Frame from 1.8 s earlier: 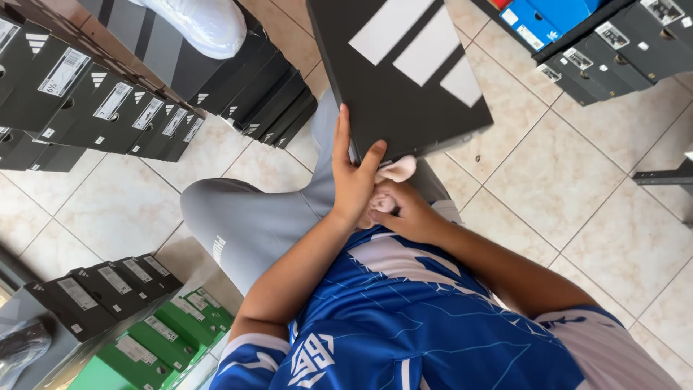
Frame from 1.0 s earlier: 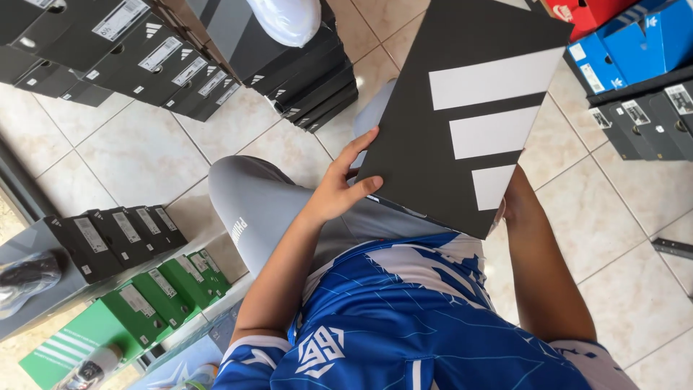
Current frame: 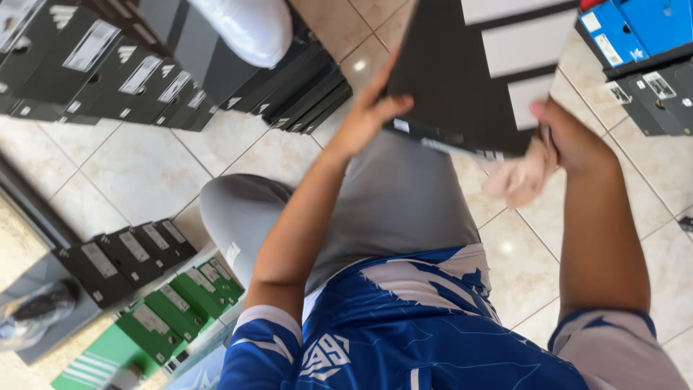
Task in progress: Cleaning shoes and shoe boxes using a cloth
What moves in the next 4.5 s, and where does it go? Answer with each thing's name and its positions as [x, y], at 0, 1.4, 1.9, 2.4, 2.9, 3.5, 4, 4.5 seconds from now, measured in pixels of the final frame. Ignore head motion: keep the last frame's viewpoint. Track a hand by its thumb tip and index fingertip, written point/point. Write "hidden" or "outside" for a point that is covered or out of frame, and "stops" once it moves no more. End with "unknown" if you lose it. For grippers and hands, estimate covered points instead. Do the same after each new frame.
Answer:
pale pink cloth: [522, 173] [459, 72] outside outside [442, 50] [453, 34] outside [198, 22]
black shoe box with white stripes: [482, 65] [424, 17] stops
white sneaker: [249, 27] [249, 27] outside outside [442, 21] outside [389, 22] [389, 22]
left hand: [406, 106]/[401, 50] [373, 40]/[380, 37] outside outside [436, 34]/[435, 18] [423, 34]/[420, 17] [243, 9]/outside [210, 67]/[174, 43]
right hand: [540, 110]/[521, 105] [470, 55]/[477, 43] outside outside [450, 50]/[460, 30] [466, 34]/[474, 23] outside [209, 51]/[179, 17]

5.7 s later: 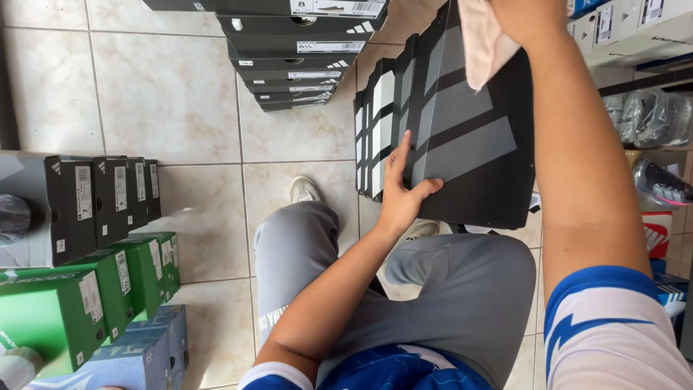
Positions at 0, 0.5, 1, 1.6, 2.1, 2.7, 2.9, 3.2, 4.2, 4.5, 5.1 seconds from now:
pale pink cloth: hidden [432, 121] [447, 173] [502, 156] [429, 245] [478, 262] [415, 189] [398, 69] [377, 99] [384, 135] [426, 92]
black shoe box with grey stripes: [476, 125] [476, 125] [476, 125] [452, 142] [467, 172] [488, 169] [488, 169] [478, 152] [482, 173] [508, 181] [501, 176]
left hand: [441, 182]/[409, 131] [416, 184]/[395, 144] [414, 183]/[411, 157] [418, 173]/[393, 137] [441, 187]/[401, 148] [466, 271]/[489, 255] [403, 192]/[398, 164] [412, 89]/[405, 65] [376, 99]/[381, 85] [384, 125]/[390, 113] [424, 118]/[429, 103]

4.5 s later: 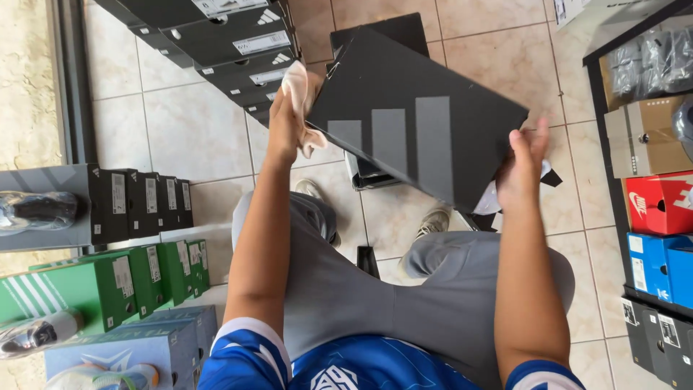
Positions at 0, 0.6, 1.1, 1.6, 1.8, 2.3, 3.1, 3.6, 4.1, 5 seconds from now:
pale pink cloth: [302, 103] [338, 63] [303, 175] [409, 9] [503, 12] outside [228, 111] [322, 179] [317, 186] outside
black shoe box with grey stripes: [417, 121] [427, 125] [433, 133] [443, 98] [431, 84] [433, 83] [443, 107] [422, 132] [428, 131] [25, 101]
left hand: [296, 93]/[304, 84] [340, 85]/[348, 74] [295, 142]/[309, 134] outside [506, 33]/outside outside [187, 94]/[203, 74] [328, 137]/[329, 130] [330, 148]/[337, 152] outside
right hand: [507, 131]/[540, 119] [502, 135]/[506, 117] [558, 120]/[536, 112] [519, 79]/[539, 53] [513, 79]/[533, 50] [512, 84]/[535, 56] [605, 114]/[568, 78] [486, 153]/[480, 152] [496, 145]/[488, 150] [149, 86]/[189, 103]

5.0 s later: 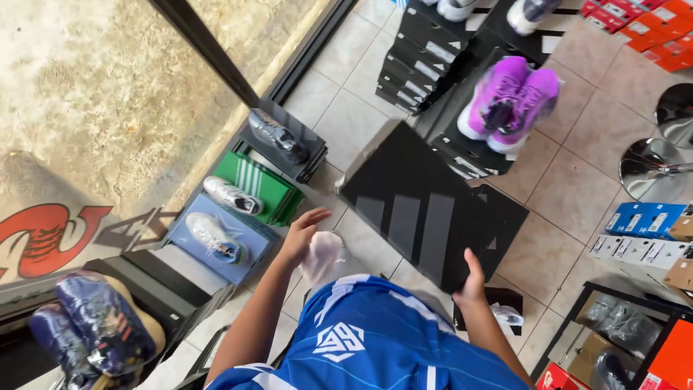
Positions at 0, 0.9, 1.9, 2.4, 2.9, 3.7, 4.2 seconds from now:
pale pink cloth: [323, 257] [345, 93] outside outside [357, 19] [366, 27] outside
black shoe box with grey stripes: [417, 204] [374, 27] outside outside [382, 16] outside outside
left hand: [316, 232]/[324, 210] [338, 51]/[328, 45] outside outside [360, 2]/[356, 9] [362, 9]/[363, 22] outside
right hand: [466, 247]/[459, 242] [451, 47]/[458, 45] outside outside [399, 23]/[395, 38] [397, 38]/[398, 46] outside

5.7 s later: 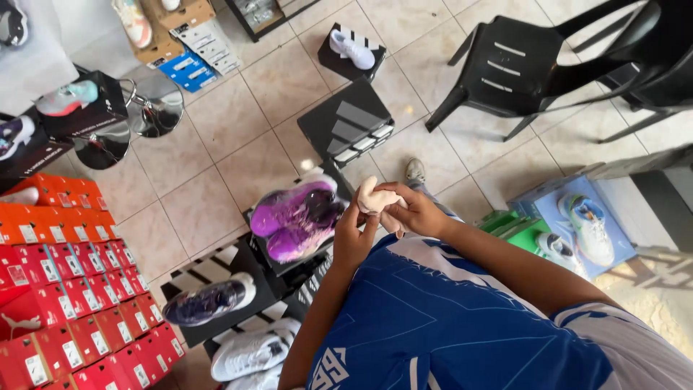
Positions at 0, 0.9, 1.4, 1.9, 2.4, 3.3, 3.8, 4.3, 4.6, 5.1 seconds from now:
pale pink cloth: [378, 203] [387, 36] [339, 60] [343, 113] [341, 123] [313, 132] [329, 130] [369, 117] [357, 87] [374, 91]
black shoe box with grey stripes: [344, 121] [344, 121] [344, 121] [344, 121] [344, 121] [344, 121] [344, 121] [350, 117] [349, 115] [373, 116]
left hand: [379, 210]/[365, 182] [389, 53]/[370, 46] [348, 71]/[332, 76] [364, 134]/[362, 153] [362, 124]/[354, 142] [375, 124]/[365, 142] [373, 126]/[363, 143] [371, 124]/[361, 142] [368, 122]/[361, 138] [392, 123]/[387, 140]
right hand: [388, 204]/[375, 187] [399, 29]/[378, 14] [350, 60]/[333, 57] [358, 110]/[337, 104] [351, 118]/[334, 117] [329, 133]/[321, 137] [346, 129]/[337, 134] [383, 110]/[372, 117] [357, 94]/[343, 90] [395, 99]/[382, 101]

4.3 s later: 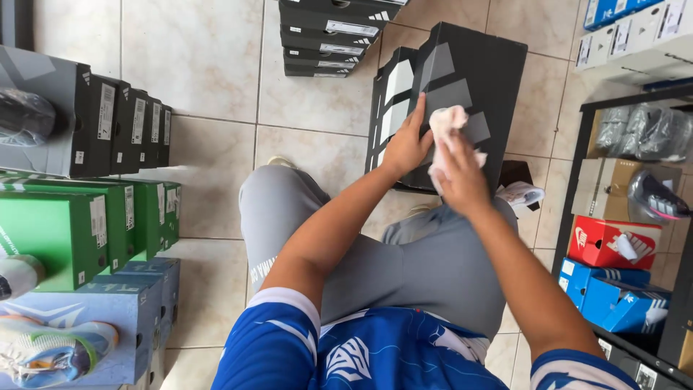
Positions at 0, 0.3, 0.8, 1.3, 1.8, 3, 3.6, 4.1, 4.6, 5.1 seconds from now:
pale pink cloth: [448, 135] [504, 152] [485, 168] [449, 90] [429, 55] [425, 148] [444, 176] [496, 108] [481, 214] [384, 242]
black shoe box with grey stripes: [468, 108] [466, 115] [438, 150] [438, 152] [444, 144] [449, 145] [441, 146] [456, 143] [452, 158] [447, 163]
left hand: [433, 133]/[419, 97] [439, 131]/[416, 113] [411, 167]/[385, 150] [404, 170]/[387, 155] [411, 166]/[392, 148] [417, 160]/[397, 148] [414, 159]/[396, 142] [422, 160]/[417, 126] stops
right hand: [440, 167]/[447, 139] [496, 143]/[518, 126] [443, 195]/[459, 172] [423, 140]/[432, 113] [411, 112]/[415, 85] [422, 175]/[417, 159] [427, 205]/[435, 178] [504, 100]/[498, 92] [489, 204]/[484, 201] [397, 224]/[388, 229]

